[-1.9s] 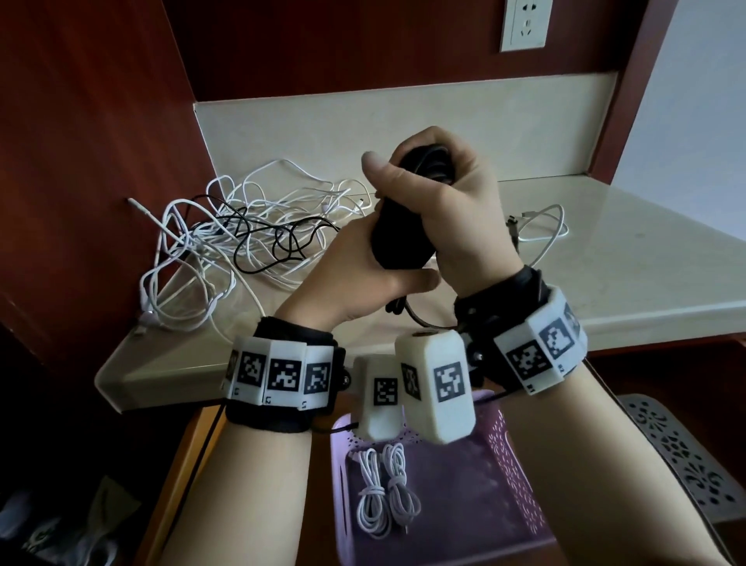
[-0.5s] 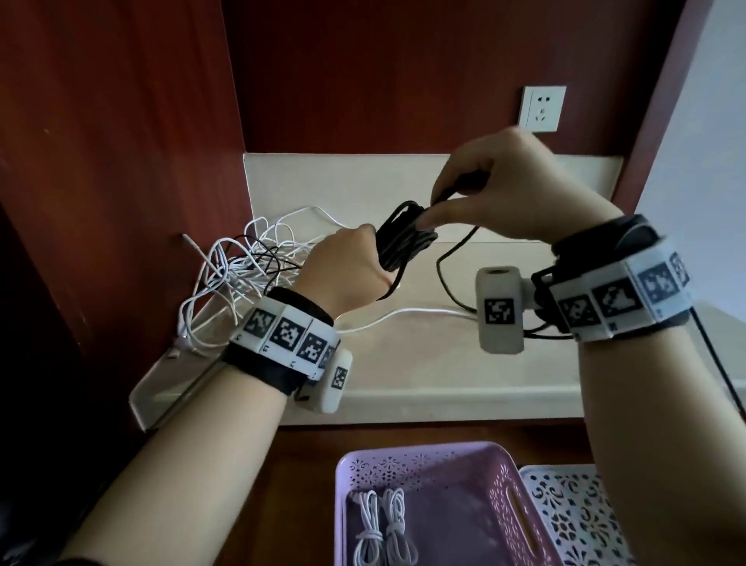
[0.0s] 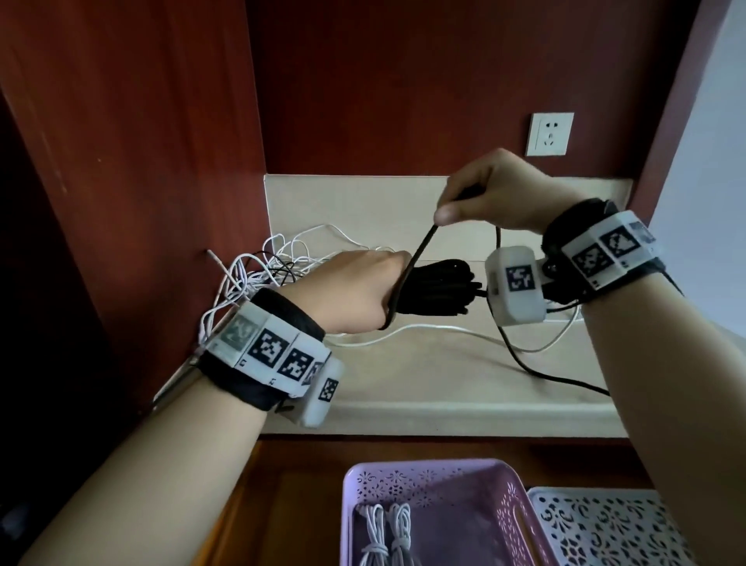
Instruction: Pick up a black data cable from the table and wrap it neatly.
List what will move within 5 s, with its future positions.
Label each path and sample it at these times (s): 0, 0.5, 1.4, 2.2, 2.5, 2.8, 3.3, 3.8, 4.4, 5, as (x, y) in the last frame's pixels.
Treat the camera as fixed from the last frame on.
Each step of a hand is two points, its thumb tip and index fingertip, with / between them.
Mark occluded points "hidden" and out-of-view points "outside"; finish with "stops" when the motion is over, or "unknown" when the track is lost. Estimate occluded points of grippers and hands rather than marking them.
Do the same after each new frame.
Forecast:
thick black data cable: (420, 288) (378, 233) (381, 236) (393, 276) (390, 277) (383, 261) (369, 262) (382, 284) (402, 233) (366, 237)
left hand: (388, 296)/(403, 280) (378, 280)/(372, 265) (363, 254)/(350, 248) (381, 323)/(385, 302) (398, 329)/(384, 287) (388, 301)/(372, 290) (339, 281)/(341, 282) (352, 274)/(367, 259) (410, 285)/(386, 235) (354, 264)/(342, 240)
right hand: (427, 221)/(434, 216) (395, 255)/(396, 275) (364, 254)/(402, 296) (391, 300)/(403, 317) (389, 295)/(403, 319) (386, 281)/(405, 307) (370, 301)/(388, 316) (370, 260)/(385, 253) (431, 235)/(426, 243) (383, 269)/(397, 288)

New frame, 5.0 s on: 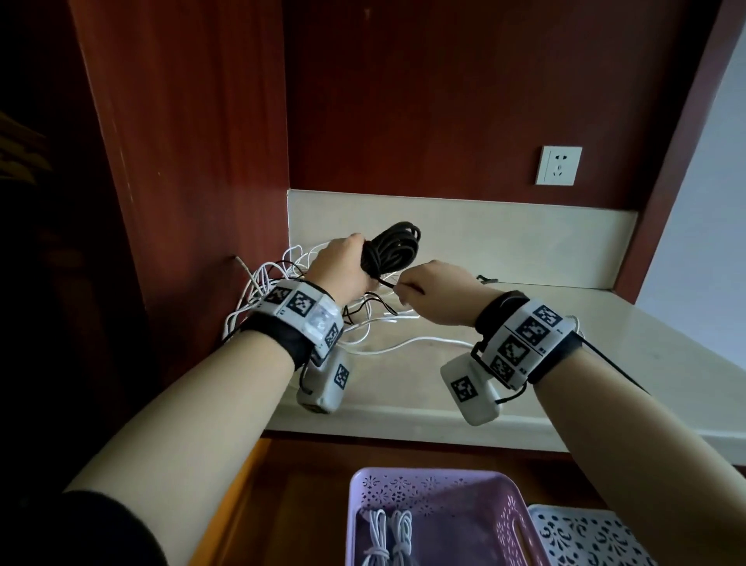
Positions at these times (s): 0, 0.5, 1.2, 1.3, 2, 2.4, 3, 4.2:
thick black data cable: (385, 253) (378, 275) (411, 245) (394, 235) (396, 302) (419, 291) (404, 266) (411, 298)
left hand: (372, 277)/(362, 255) (345, 280)/(354, 266) (417, 277)/(402, 239) (412, 267)/(391, 244) (364, 291)/(386, 280) (411, 329)/(411, 296) (407, 298)/(398, 256) (431, 301)/(418, 291)
right hand: (400, 283)/(411, 301) (408, 281)/(420, 293) (420, 269)/(423, 286) (404, 271)/(401, 286) (410, 284)/(420, 291) (430, 272)/(435, 278) (420, 291)/(426, 307) (431, 313)/(427, 322)

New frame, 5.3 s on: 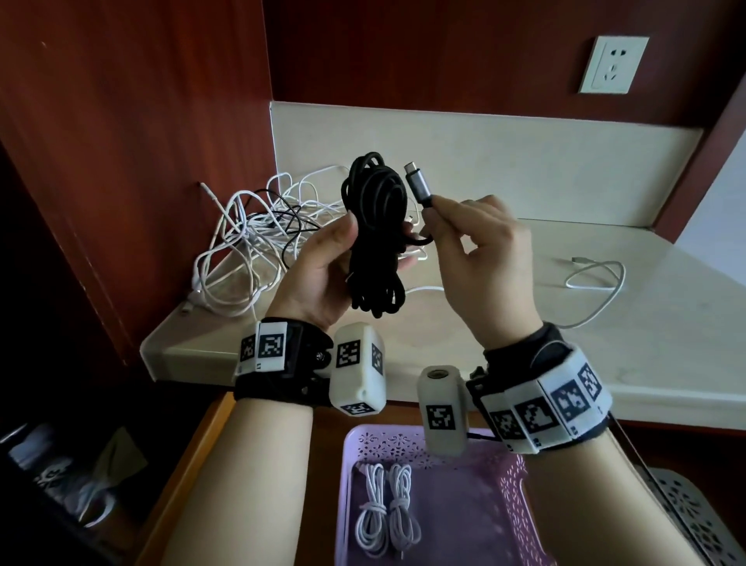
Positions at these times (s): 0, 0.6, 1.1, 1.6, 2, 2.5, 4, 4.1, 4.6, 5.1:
thick black data cable: (377, 236) (362, 238) (383, 242) (415, 260) (403, 252) (398, 267) (408, 276) (409, 271) (439, 273) (440, 286)
left hand: (365, 211)/(397, 213) (340, 212)/(373, 205) (371, 222)/(391, 201) (427, 258)/(426, 222) (393, 228)/(418, 223) (395, 238)/(418, 238) (408, 251)/(426, 247) (412, 251)/(423, 244) (406, 243)/(423, 234) (397, 252)/(393, 260)
right hand: (434, 212)/(423, 210) (411, 241)/(396, 254) (407, 224)/(420, 244) (441, 255)/(449, 265) (430, 222)/(423, 227) (425, 252)/(407, 246) (427, 246)/(446, 246) (426, 240)/(435, 241) (411, 276)/(418, 245) (426, 290)/(402, 277)

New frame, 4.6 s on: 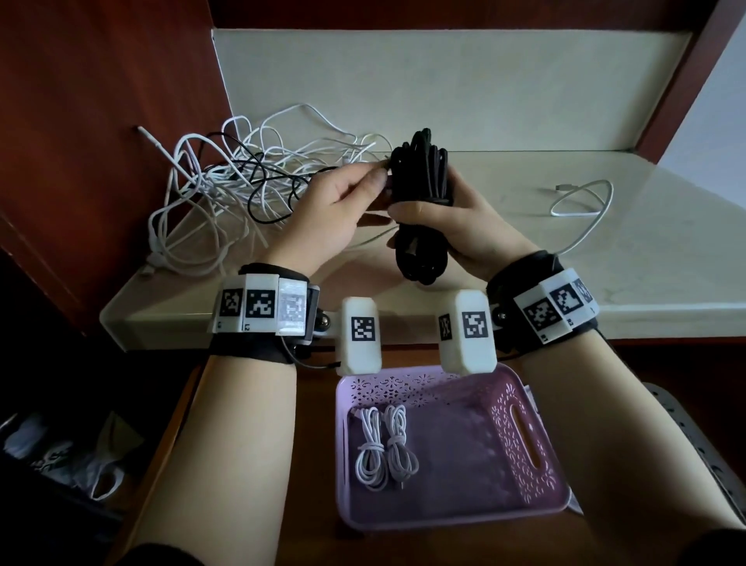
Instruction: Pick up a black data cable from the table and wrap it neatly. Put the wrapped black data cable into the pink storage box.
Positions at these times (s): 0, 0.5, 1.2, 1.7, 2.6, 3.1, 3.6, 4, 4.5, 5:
thick black data cable: (420, 205) (421, 220) (405, 258) (402, 379) (457, 462) (492, 465) (478, 469) (505, 461) (506, 466) (507, 471)
left hand: (381, 174)/(399, 162) (371, 185)/(367, 194) (359, 234)/(354, 230) (390, 269)/(371, 310) (411, 406)/(418, 417) (448, 429)/(464, 433) (467, 440)/(450, 431) (468, 446)/(477, 439) (480, 433)/(459, 431) (514, 382)/(497, 401)
right hand: (389, 211)/(395, 179) (406, 223)/(380, 213) (381, 267)/(372, 228) (387, 399)/(367, 342) (438, 463)/(410, 451) (473, 475)/(472, 446) (506, 405)/(530, 412) (517, 413)/(527, 408) (520, 410)/(526, 401) (532, 365)/(543, 373)

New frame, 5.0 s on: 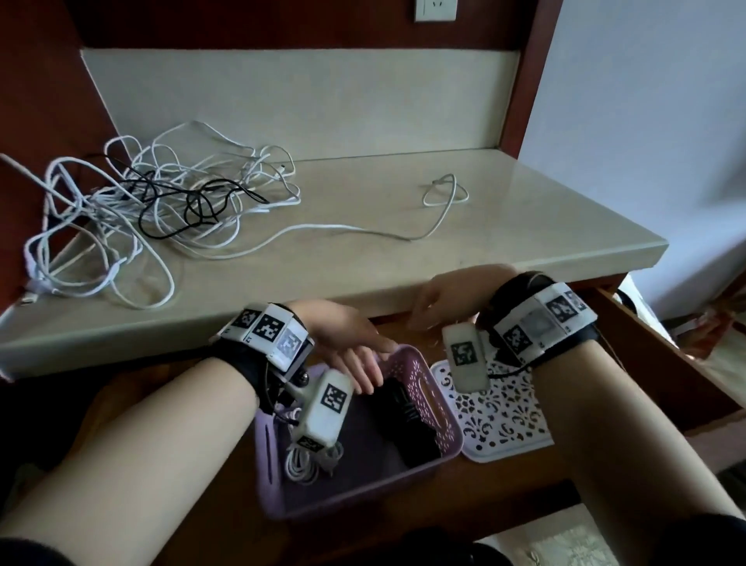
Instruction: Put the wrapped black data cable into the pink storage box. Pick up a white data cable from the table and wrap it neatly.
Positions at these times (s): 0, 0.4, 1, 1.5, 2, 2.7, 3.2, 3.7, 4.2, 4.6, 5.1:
white data cable: (344, 228) (344, 228) (363, 182) (300, 208) (262, 225) (282, 104) (310, 116) (294, 194) (267, 208) (218, 247) (284, 178)
left hand: (396, 344)/(386, 363) (393, 228)/(395, 225) (306, 214)/(314, 226) (198, 140)/(208, 121) (135, 128)/(127, 120) (146, 87)/(118, 75) (263, 146)/(283, 163) (234, 163)/(250, 198) (172, 146)/(210, 145) (93, 142)/(138, 130) (235, 173)/(243, 191)
right hand: (406, 327)/(420, 333) (442, 202)/(455, 214) (421, 116)/(418, 113) (277, 159)/(318, 168) (356, 215)/(317, 188) (342, 111)/(338, 128) (368, 120)/(346, 119) (284, 222)/(273, 182) (273, 219)/(258, 208) (248, 275)/(203, 250) (255, 158)/(306, 163)

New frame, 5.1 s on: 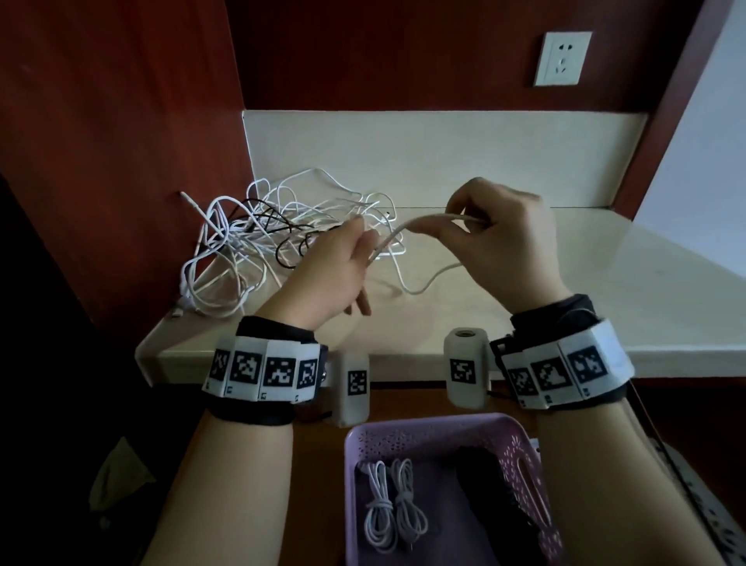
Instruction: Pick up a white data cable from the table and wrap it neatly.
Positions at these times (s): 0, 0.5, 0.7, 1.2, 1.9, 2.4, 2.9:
white data cable: (402, 229) (421, 224) (370, 215) (318, 245) (392, 242) (391, 227) (335, 205)
left hand: (374, 225)/(373, 241) (403, 226)/(443, 248) (337, 187)/(387, 187) (228, 194)/(240, 161) (373, 225)/(381, 244) (368, 210)/(392, 256) (282, 167)/(337, 167)
right hand: (408, 218)/(451, 224) (441, 204)/(428, 209) (385, 241)/(370, 248) (394, 285)/(395, 281) (414, 226)/(421, 226) (399, 223)/(400, 229) (354, 281)/(347, 288)

